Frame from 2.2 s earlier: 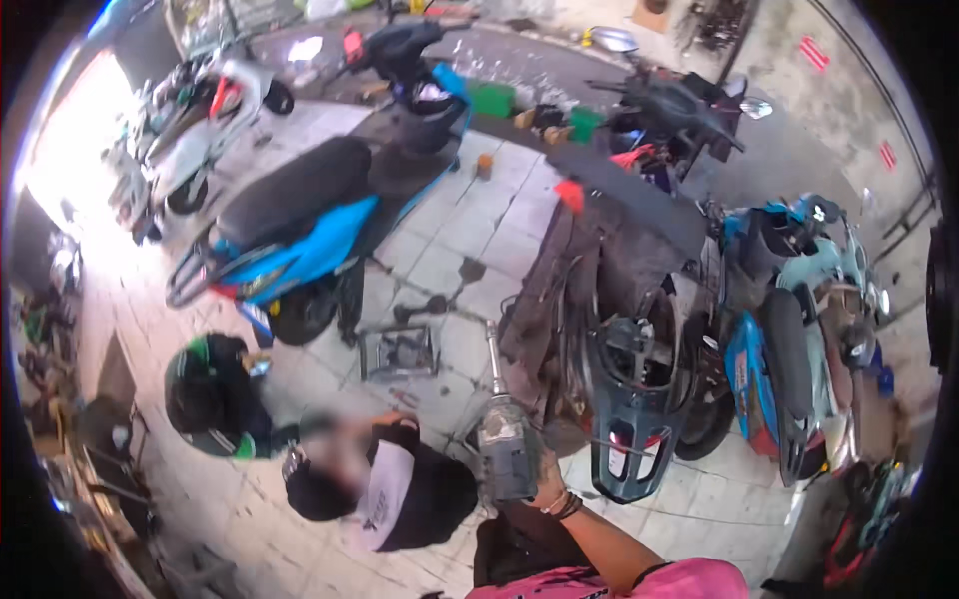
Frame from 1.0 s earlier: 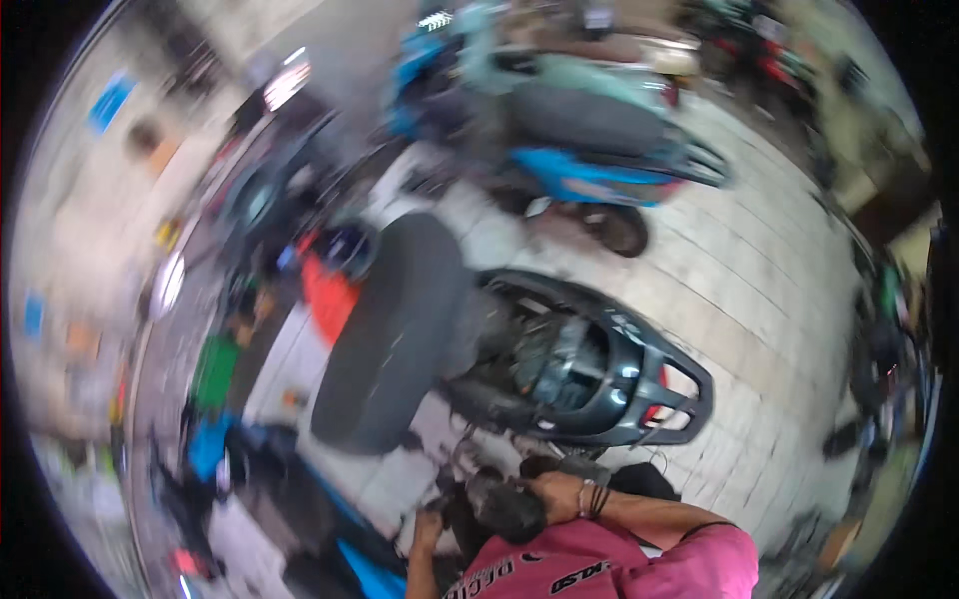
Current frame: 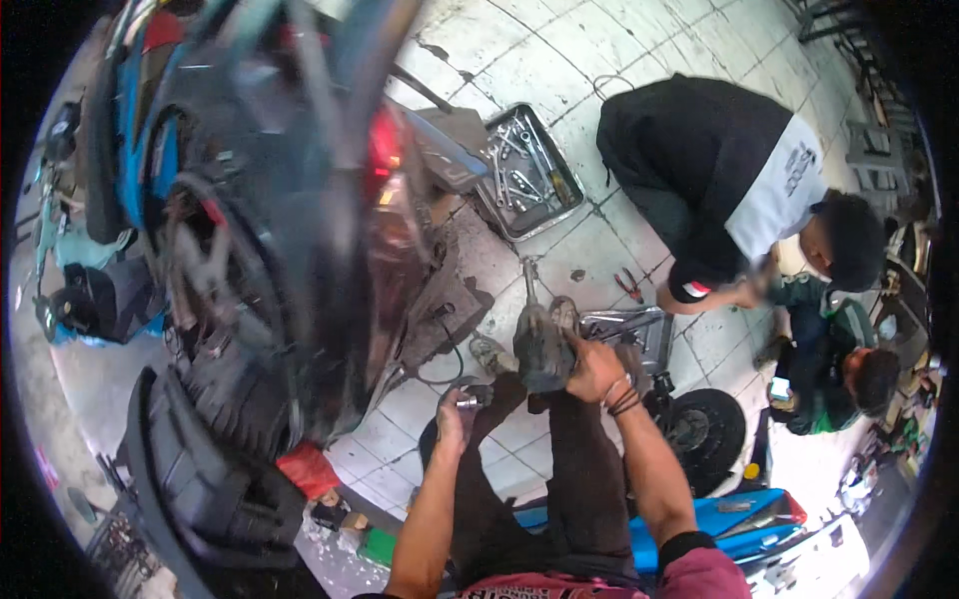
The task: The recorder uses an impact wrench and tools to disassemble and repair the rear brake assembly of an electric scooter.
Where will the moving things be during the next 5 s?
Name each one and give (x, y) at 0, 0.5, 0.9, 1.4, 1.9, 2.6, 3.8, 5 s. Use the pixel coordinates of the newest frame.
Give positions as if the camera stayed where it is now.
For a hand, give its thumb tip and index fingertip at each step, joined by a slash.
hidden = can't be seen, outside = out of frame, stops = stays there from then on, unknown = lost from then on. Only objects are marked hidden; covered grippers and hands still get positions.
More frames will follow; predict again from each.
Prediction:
cordless impact wrench: (542, 346) (514, 283) (526, 308) (592, 306) (542, 292) (508, 298) (510, 290) (491, 305)
long steel socket: (530, 279) (478, 238) (470, 266) (523, 245) (466, 242) (440, 255) (443, 256) (438, 263)
short chrome socket: (469, 401) (476, 302) (475, 289) hidden hidden (469, 292) (469, 291) hidden
left hand: (457, 386)/(473, 382) (463, 290)/(472, 284) (457, 277)/(471, 267) (555, 386)/(551, 378) (512, 357)/(517, 352) (460, 275)/(468, 268) (457, 275)/(464, 272) (448, 273)/(457, 270)
right hand: (568, 371)/(567, 326) (525, 307)/(527, 267) (531, 324)/(527, 303) (583, 335)/(590, 310) (534, 313)/(534, 293) (495, 308)/(491, 290) (504, 288)/(498, 281) (501, 291)/(493, 276)

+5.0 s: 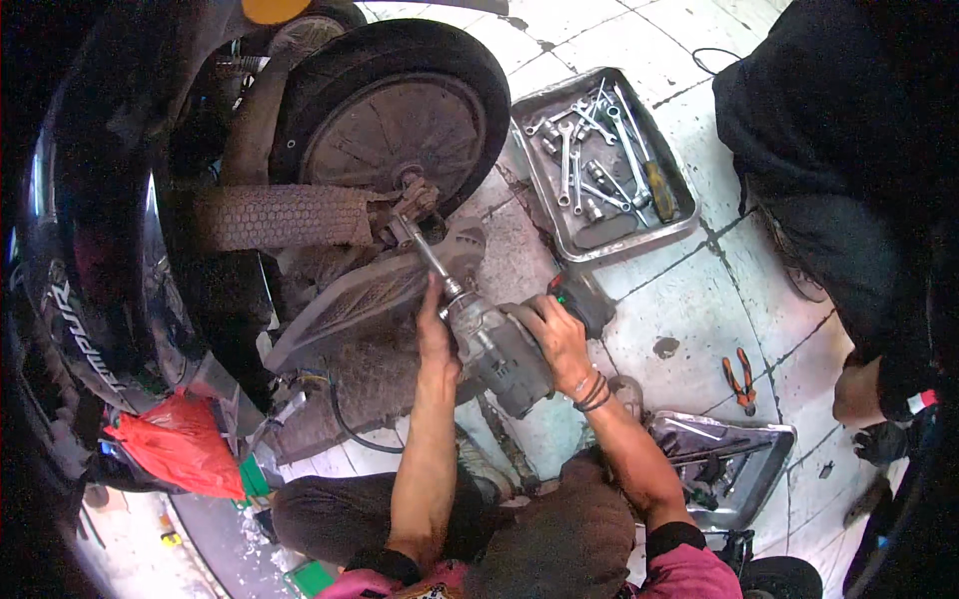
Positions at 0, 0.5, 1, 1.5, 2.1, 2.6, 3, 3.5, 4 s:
cordless impact wrench: (499, 352) (506, 349) (494, 362) (495, 359) (507, 346) (543, 414) (596, 386) (577, 396) (564, 402)
long steel socket: (424, 250) (433, 244) (423, 246) (425, 245) (426, 243) (461, 259) (505, 286) (498, 298) (487, 290)
short chrome socket: hidden hidden hidden hidden hidden (483, 291) (516, 321) (506, 335) (516, 331)
left hand: (434, 270)/(458, 274) (435, 264)/(460, 268) (431, 265)/(455, 276) (433, 267)/(461, 271) (439, 262)/(464, 266) (477, 256)/(500, 273) (493, 282)/(519, 290) (481, 295)/(502, 305) (478, 289)/(500, 297)
right hand: (525, 335)/(515, 301) (513, 341)/(515, 309) (526, 338)/(511, 309) (521, 340)/(513, 308) (517, 348)/(517, 309) (552, 401)/(553, 378) (580, 389)/(578, 368) (563, 404)/(571, 381) (565, 410)/(573, 377)

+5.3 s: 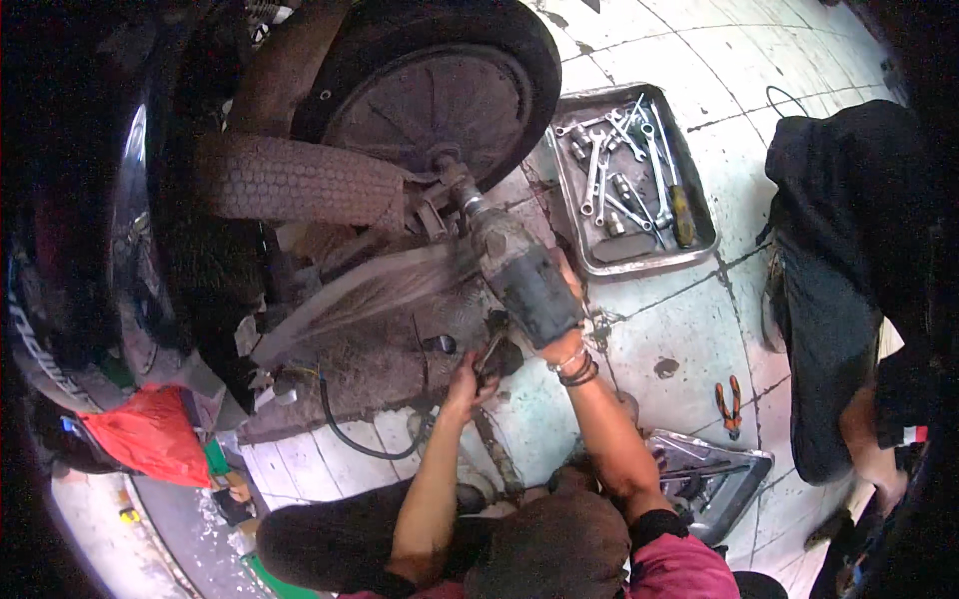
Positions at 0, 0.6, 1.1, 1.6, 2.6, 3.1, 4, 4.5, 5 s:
cordless impact wrench: (521, 276) (518, 272) (520, 275) (504, 271) (525, 274) (514, 286) (605, 383) stops
long steel socket: (490, 352) (489, 379) (488, 381) (496, 378) (527, 371) (551, 380) hidden hidden hidden
short chrome socket: (465, 193) (472, 194) (476, 199) (465, 195) (484, 195) (474, 203) (603, 318) stops
black motor cable: (387, 457) (387, 457) (387, 457) (387, 457) (387, 457) (387, 457) (387, 457) (418, 454) (376, 452)
left hand: (473, 346)/(498, 357) (471, 373)/(490, 386) (477, 376)/(486, 398) (486, 377)/(501, 396) (516, 384)/(517, 386) (527, 394)/(514, 385) (447, 483)/(447, 475) (297, 428)/(295, 425) (311, 407)/(333, 403)
right hand: (508, 302)/(510, 275) (475, 300)/(482, 279) (495, 319)/(494, 293) (506, 287)/(523, 241) (526, 283)/(540, 238) (556, 300)/(565, 264) (499, 384)/(499, 359) (450, 382)/(436, 392) (406, 382)/(413, 382)

